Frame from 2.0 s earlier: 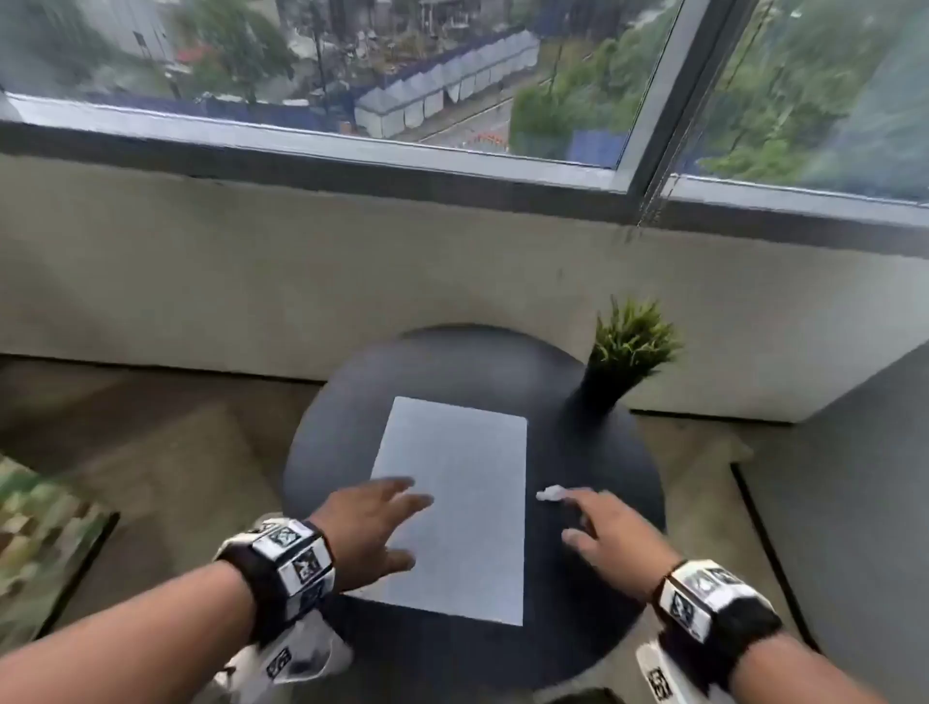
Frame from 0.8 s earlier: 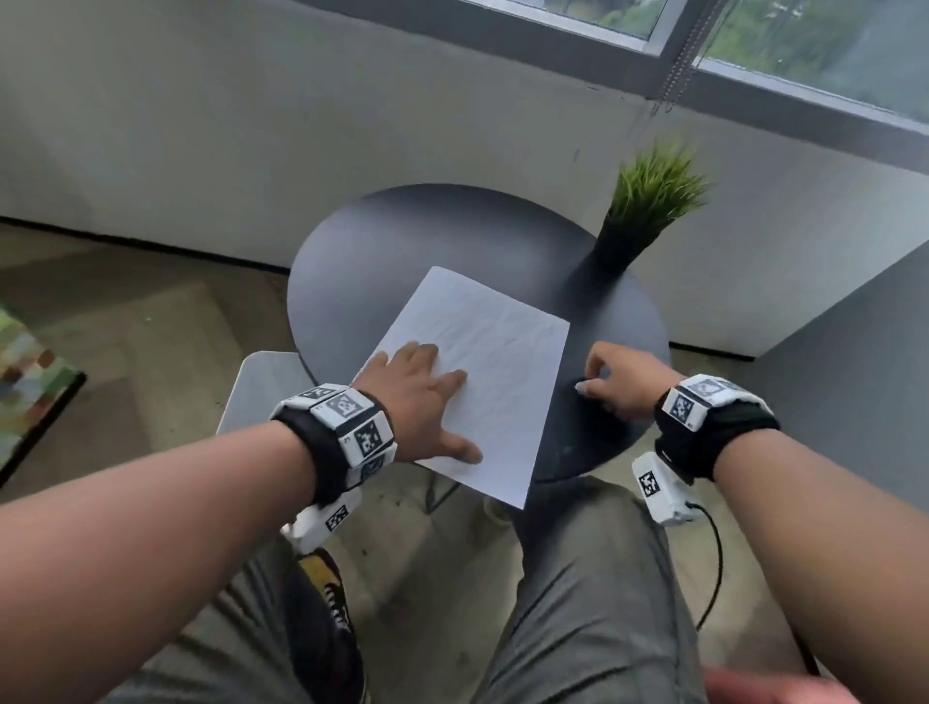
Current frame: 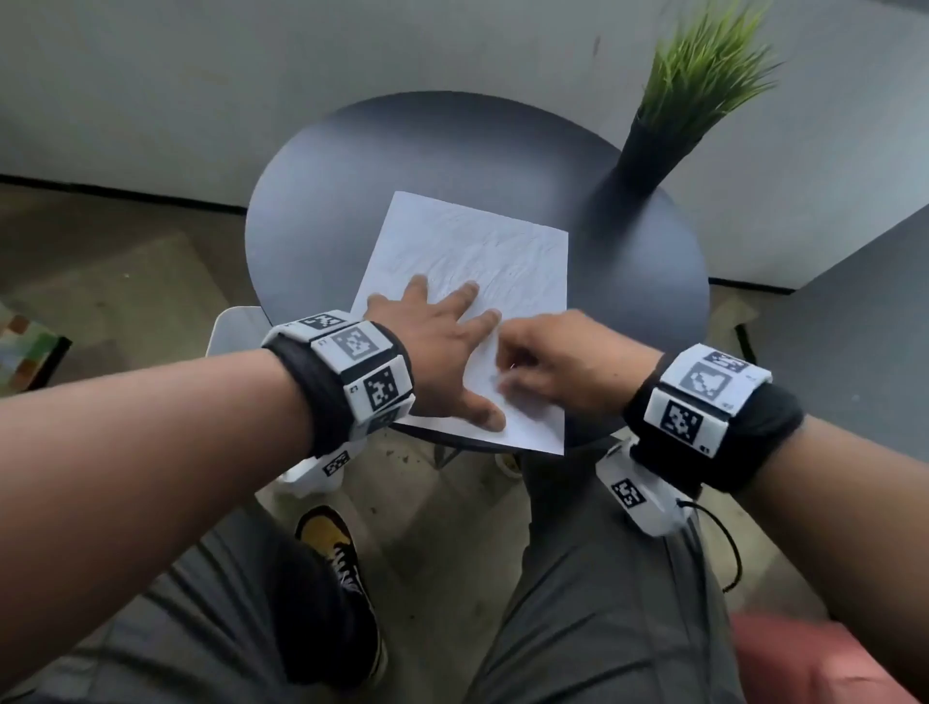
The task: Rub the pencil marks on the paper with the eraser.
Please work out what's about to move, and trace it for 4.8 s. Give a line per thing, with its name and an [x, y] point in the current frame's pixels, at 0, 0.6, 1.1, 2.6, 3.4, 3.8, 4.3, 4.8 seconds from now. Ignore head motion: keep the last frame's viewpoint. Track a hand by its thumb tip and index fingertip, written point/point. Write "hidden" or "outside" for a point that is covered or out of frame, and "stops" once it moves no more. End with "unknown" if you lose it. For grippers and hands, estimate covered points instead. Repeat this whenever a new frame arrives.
left hand: [513, 422]/[499, 307] [506, 424]/[503, 309] [506, 426]/[507, 308] [516, 424]/[527, 318] [478, 425]/[515, 314] stops
right hand: [501, 378]/[506, 366] [513, 337]/[514, 327] [513, 361]/[515, 355] [519, 398]/[518, 388] [525, 343]/[521, 335] [526, 331]/[533, 324] [490, 403]/[489, 397] [521, 362]/[525, 353]

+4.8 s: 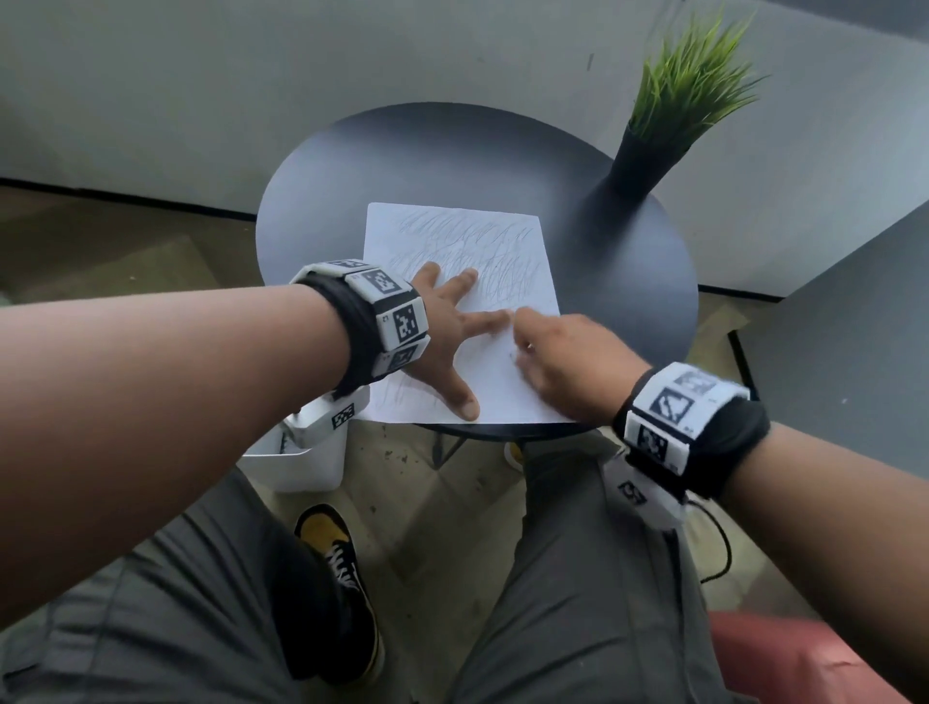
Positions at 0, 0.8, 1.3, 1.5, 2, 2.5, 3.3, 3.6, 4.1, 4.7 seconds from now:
small white eraser: hidden [506, 337] [504, 325] [503, 321] hidden hidden [513, 349] [538, 356] [504, 404] [553, 367]
left hand: [478, 414]/[511, 307] [472, 418]/[497, 311] [472, 417]/[483, 297] [472, 415]/[483, 297] [473, 416]/[485, 298] [470, 418]/[489, 305] [473, 416]/[502, 307] [479, 419]/[519, 314] [480, 425]/[530, 319] [482, 427]/[530, 319]
right hand: [520, 353]/[524, 346] [508, 336]/[510, 330] [467, 383]/[467, 373] [508, 319]/[515, 311] [478, 380]/[484, 375] [483, 408]/[485, 399] [513, 347]/[522, 340] [542, 353]/[548, 350] [509, 405]/[519, 399] [558, 365]/[564, 361]

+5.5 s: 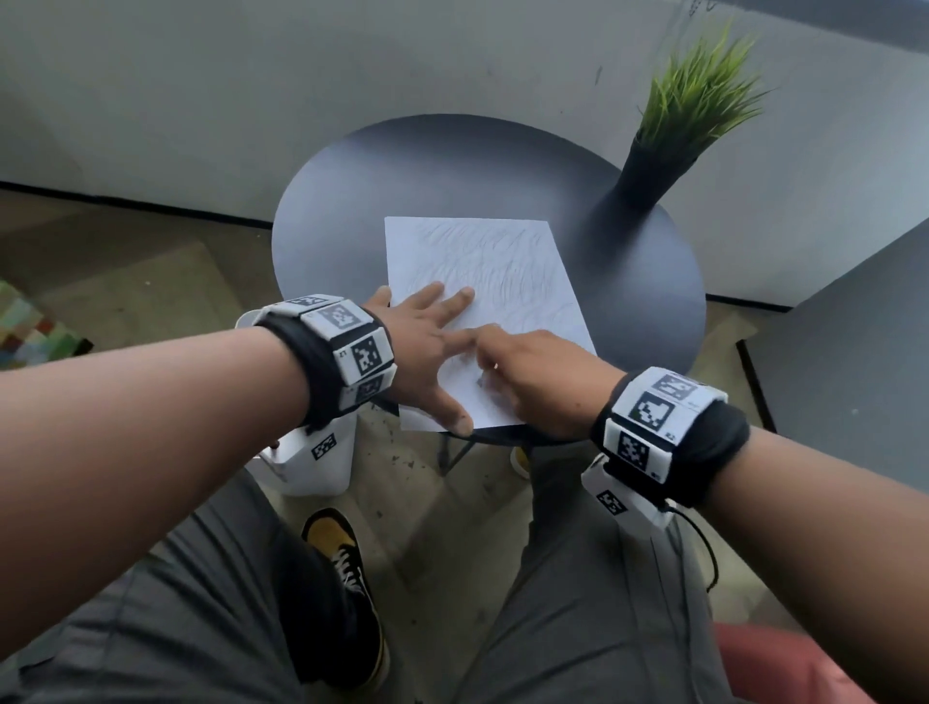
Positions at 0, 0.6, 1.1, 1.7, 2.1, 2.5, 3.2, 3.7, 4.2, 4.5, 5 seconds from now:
white paper sheet with pencil marks: [485, 315] [480, 317] [491, 318] [510, 307] [507, 303] [506, 306] [512, 309] stops
small white eraser: [483, 380] [499, 342] hidden hidden hidden [483, 345] [494, 351] hidden hidden hidden hidden
left hand: [473, 429]/[497, 322] [474, 429]/[495, 323] [470, 431]/[497, 323] [458, 407]/[474, 304] [455, 415]/[474, 304] [458, 414]/[474, 304] [456, 421]/[476, 303] stops
right hand: [486, 374]/[489, 364] [498, 343]/[511, 337] [474, 408]/[481, 394] [463, 388]/[467, 383] [455, 379]/[463, 372] [486, 337]/[490, 332] [495, 344]/[500, 337] [471, 380]/[473, 376] [481, 358]/[485, 350] [496, 351]/[501, 343] [476, 375]/[478, 368]

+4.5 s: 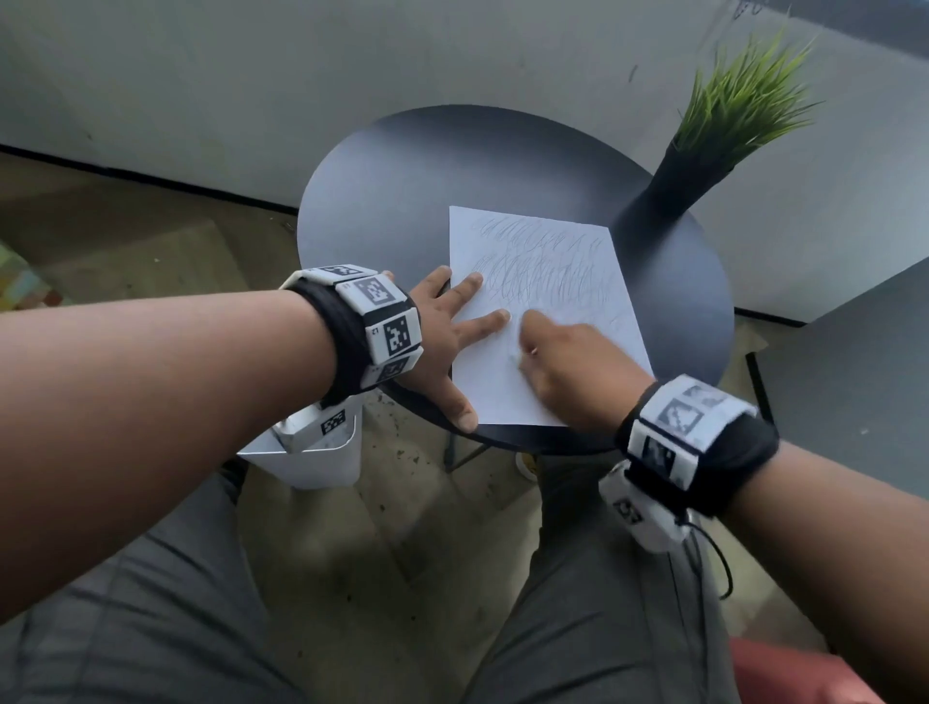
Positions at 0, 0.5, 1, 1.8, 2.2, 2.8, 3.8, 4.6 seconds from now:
white paper sheet with pencil marks: [543, 314] [546, 315] [546, 321] [553, 340] stops
left hand: [482, 424]/[504, 305] [479, 425]/[507, 306] [491, 405]/[486, 287] [483, 424]/[486, 296] [484, 424]/[487, 296] [485, 427]/[496, 300] [483, 425]/[508, 308] [484, 425]/[519, 308]
right hand: [525, 356]/[530, 347] [505, 379]/[507, 372] [544, 330]/[545, 326] [479, 361]/[468, 353] [480, 364]/[475, 363] [487, 376]/[480, 367] [491, 385]/[495, 378] [542, 343]/[549, 340]

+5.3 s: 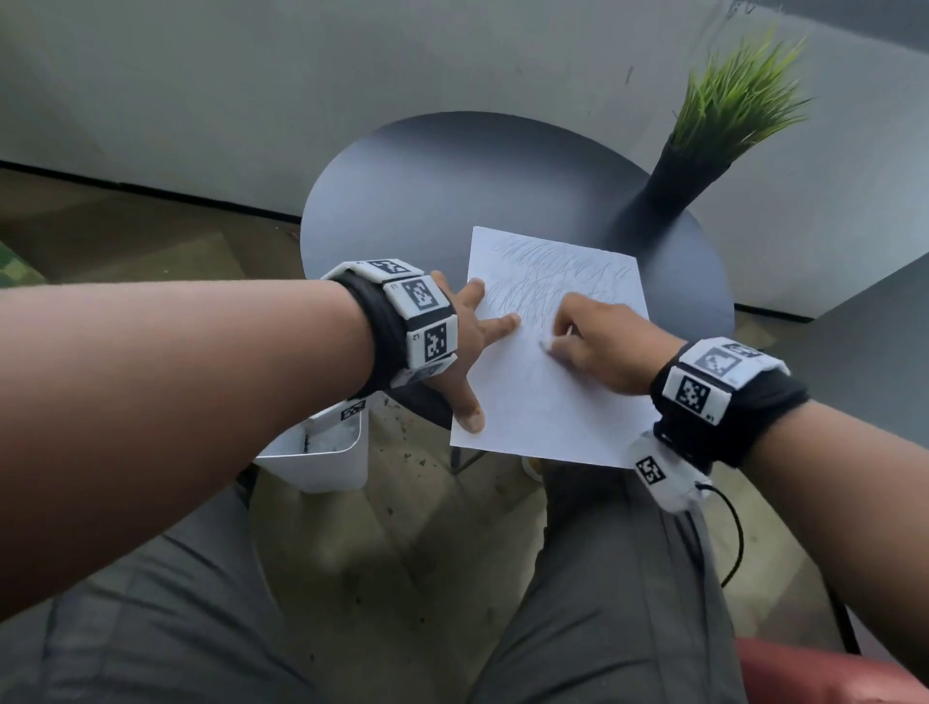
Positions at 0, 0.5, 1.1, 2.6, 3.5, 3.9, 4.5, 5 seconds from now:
small white eraser: [544, 345] [550, 345] [525, 388] [570, 340] [525, 409] [549, 381] [576, 352] [539, 403]
left hand: [485, 427]/[521, 309] [513, 425]/[501, 329] [514, 421]/[536, 315] [509, 421]/[543, 316] [513, 427]/[552, 322] [510, 427]/[548, 321] [519, 440]/[549, 320] [520, 445]/[558, 325]
right hand: [548, 342]/[560, 338] [553, 337]/[561, 327] [535, 384]/[538, 382] [573, 336]/[580, 334] [542, 402]/[534, 398] [554, 378]/[552, 373] [583, 352]/[592, 351] [550, 400]/[551, 395]

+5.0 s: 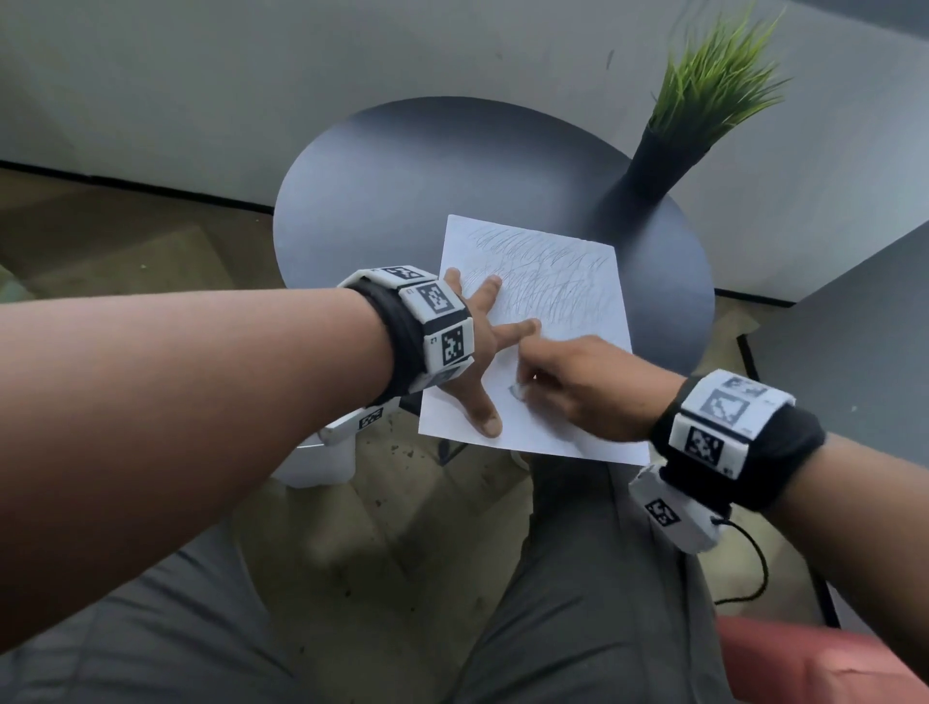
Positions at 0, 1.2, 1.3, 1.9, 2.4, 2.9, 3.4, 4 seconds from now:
white paper sheet with pencil marks: [531, 334] [480, 369] [480, 369] [478, 367] [481, 367] [479, 364] stops
small white eraser: [518, 390] [507, 390] [530, 362] [502, 397] [553, 346] [508, 414] [569, 349] [536, 385]
right hand: [529, 388]/[530, 383] [515, 387]/[519, 382] [539, 359]/[541, 357] [514, 394]/[514, 391] [558, 346]/[567, 343] [516, 417]/[521, 407] [572, 348]/[585, 347] [544, 382]/[551, 377]

